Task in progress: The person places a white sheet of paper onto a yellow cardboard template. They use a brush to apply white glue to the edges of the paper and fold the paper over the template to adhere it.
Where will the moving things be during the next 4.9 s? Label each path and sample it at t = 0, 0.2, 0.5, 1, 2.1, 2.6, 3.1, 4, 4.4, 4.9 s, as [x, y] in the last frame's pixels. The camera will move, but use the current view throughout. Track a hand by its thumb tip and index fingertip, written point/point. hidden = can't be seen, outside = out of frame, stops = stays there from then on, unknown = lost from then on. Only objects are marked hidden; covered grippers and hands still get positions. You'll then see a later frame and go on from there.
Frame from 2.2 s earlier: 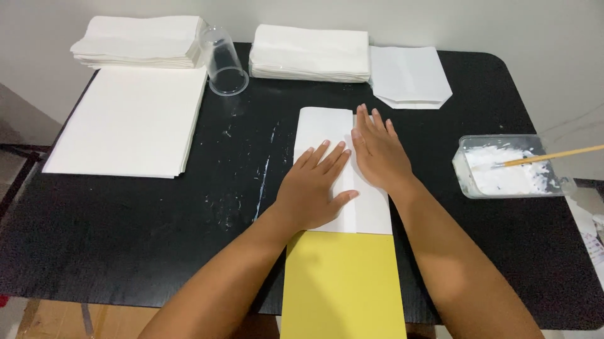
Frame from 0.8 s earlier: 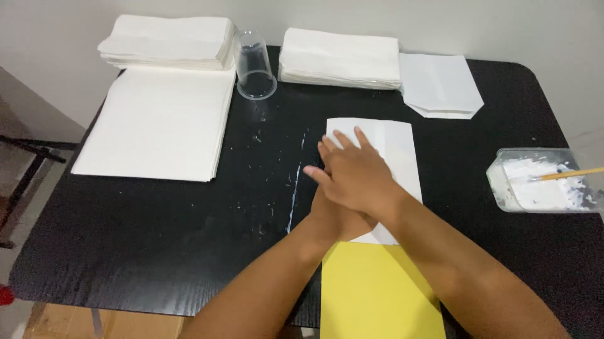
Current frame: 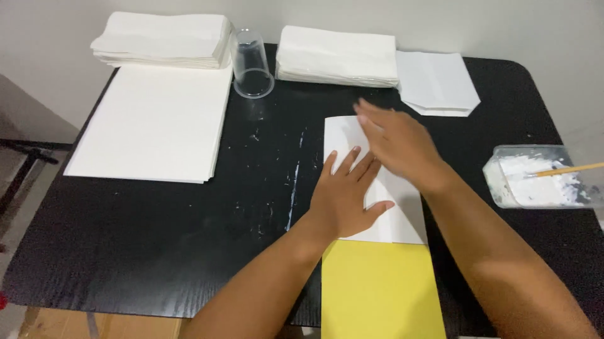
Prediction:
white paper sheet: [374, 177] [371, 178] [372, 179] [386, 199] [386, 202] [388, 203] [387, 202] [387, 201] [388, 201] [389, 209]
yellow cardboard template: [377, 269] [377, 269] [377, 270] [390, 293] [389, 297] [393, 299] [391, 298] [390, 298] [391, 298] [395, 307]
left hand: [391, 201]/[379, 163] [391, 202]/[378, 162] [390, 204]/[378, 160] [408, 236]/[392, 170] [373, 182]/[361, 142] [378, 193]/[357, 143] [379, 190]/[355, 141] [380, 190]/[351, 140] [376, 176]/[352, 133] [388, 189]/[376, 147]
right hand: [362, 119]/[358, 115] [389, 220]/[391, 208] [384, 333]/[376, 327] outside [414, 274]/[402, 246] [411, 282]/[405, 251] [402, 288]/[402, 247] [399, 297]/[399, 269] [400, 294]/[399, 267] [406, 303]/[405, 275]

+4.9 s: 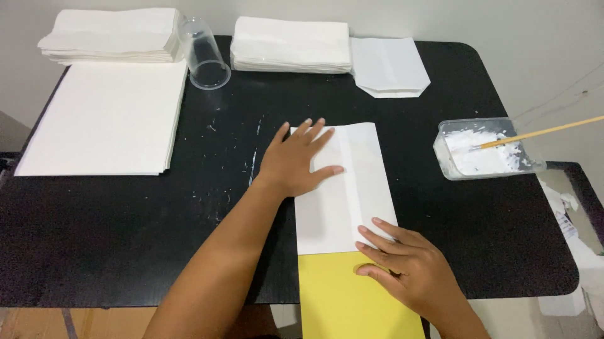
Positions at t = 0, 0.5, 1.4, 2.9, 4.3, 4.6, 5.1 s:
white paper sheet: [343, 186] [345, 189] [368, 187] [347, 187] [347, 190] [346, 189] [343, 184]
yellow cardboard template: [352, 279] [355, 283] [381, 279] [374, 269] [381, 260] stops
long wooden glue brush: [542, 132] [542, 132] [542, 132] [542, 132] [570, 104] [567, 103] [565, 115]
left hand: [340, 167]/[330, 129] [353, 175]/[347, 135] [322, 209]/[332, 162] [319, 159]/[324, 138] [340, 210]/[336, 189] [339, 210]/[335, 187] [380, 240]/[359, 213]
right hand: [360, 274]/[357, 247] [363, 276]/[360, 251] [399, 231]/[393, 209] [313, 242]/[288, 207] [553, 105]/[548, 113] [539, 111]/[536, 114] outside/[601, 98]

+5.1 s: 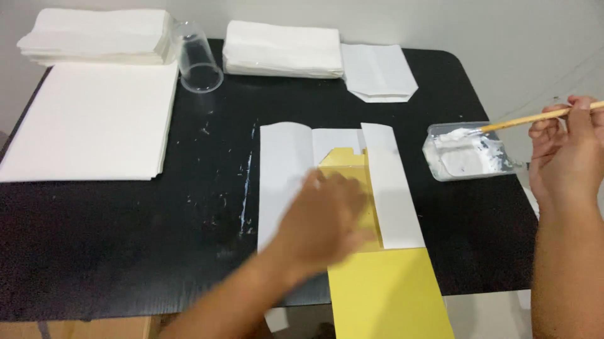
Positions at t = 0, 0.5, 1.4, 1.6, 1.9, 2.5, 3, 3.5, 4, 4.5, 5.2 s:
white paper sheet: [338, 186] [338, 186] [331, 185] [332, 186] [332, 185] [332, 186] [331, 185] [319, 185] [324, 187] [329, 186] [331, 186]
long wooden glue brush: [543, 117] [398, 110] [299, 150] [288, 157] [291, 154] [295, 154] [310, 143] [307, 151] [308, 137] [280, 148] [291, 130]
left hand: [378, 237]/[354, 212] [394, 281]/[356, 227] [360, 290]/[323, 237] [361, 291]/[324, 237] [360, 290]/[323, 240] [357, 286]/[320, 239] [352, 285]/[319, 240] [355, 297]/[320, 240] [342, 275]/[314, 231] [350, 272]/[322, 226] [353, 275]/[326, 231]
right hand: [580, 100]/[573, 101] [402, 103]/[400, 93] [295, 167]/[290, 160] [285, 173]/[281, 169] [288, 170]/[284, 164] [294, 170]/[288, 164] [305, 153]/[307, 145] [307, 151]/[304, 142] [304, 143]/[303, 134] [278, 160]/[279, 151] [283, 144]/[289, 138]

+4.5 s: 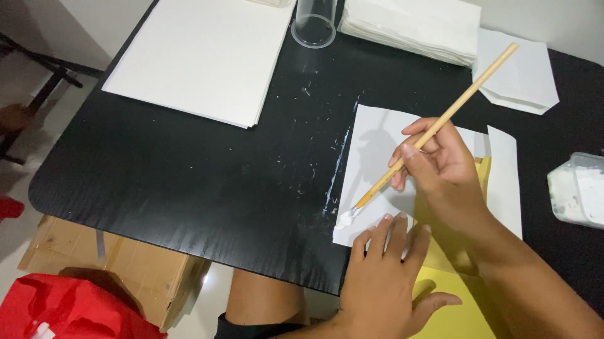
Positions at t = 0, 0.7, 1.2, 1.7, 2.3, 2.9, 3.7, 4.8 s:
long wooden glue brush: [430, 133] [453, 115] [440, 103] [440, 109] [455, 96] [425, 99] [438, 92] [417, 87]
right hand: [405, 144]/[405, 135] [418, 128]/[426, 123] [406, 117]/[421, 115] [408, 124]/[415, 114] [418, 114]/[417, 101] [397, 110]/[410, 107] [418, 96]/[416, 89] [398, 90]/[408, 88]

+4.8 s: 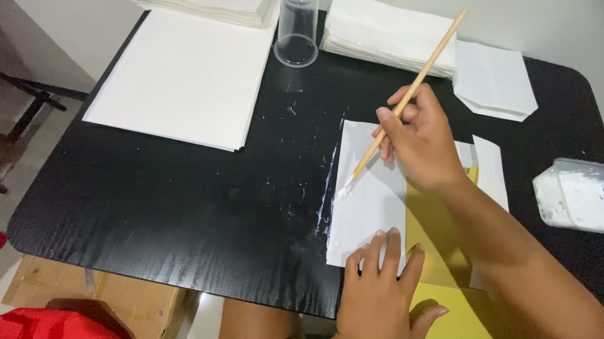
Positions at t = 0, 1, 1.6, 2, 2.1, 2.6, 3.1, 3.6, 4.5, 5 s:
white paper sheet: [412, 201] [412, 200] [412, 200] [412, 201] [412, 200] [412, 200] [423, 208] [433, 210] [420, 206] [411, 202]
long wooden glue brush: [402, 105] [391, 109] [442, 74] [405, 94] [419, 80] [445, 70] outside outside [484, 97] [437, 74]
right hand: [384, 108]/[393, 105] [378, 101]/[389, 106] [416, 78]/[429, 80] [394, 97]/[386, 85] [403, 88]/[396, 76] [421, 76]/[422, 70] outside outside [446, 111]/[455, 89] [400, 97]/[403, 77]

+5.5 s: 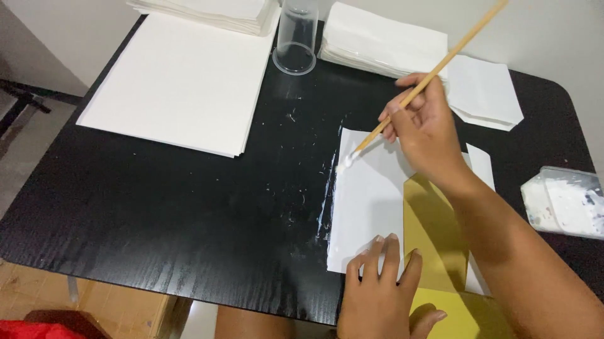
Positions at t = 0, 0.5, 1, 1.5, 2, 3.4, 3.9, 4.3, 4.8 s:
white paper sheet: [409, 207] [409, 206] [409, 206] [408, 206] [407, 206] [407, 205] [412, 209] [427, 213] [427, 217]
long wooden glue brush: [425, 82] [431, 81] [410, 82] [414, 77] [423, 72] [404, 77] [520, 84] outside outside
right hand: [394, 103]/[399, 86] [395, 102]/[400, 86] [386, 90]/[402, 88] [394, 80]/[410, 77] [410, 76]/[409, 64] [388, 81]/[399, 79] [529, 63]/[553, 61] outside outside

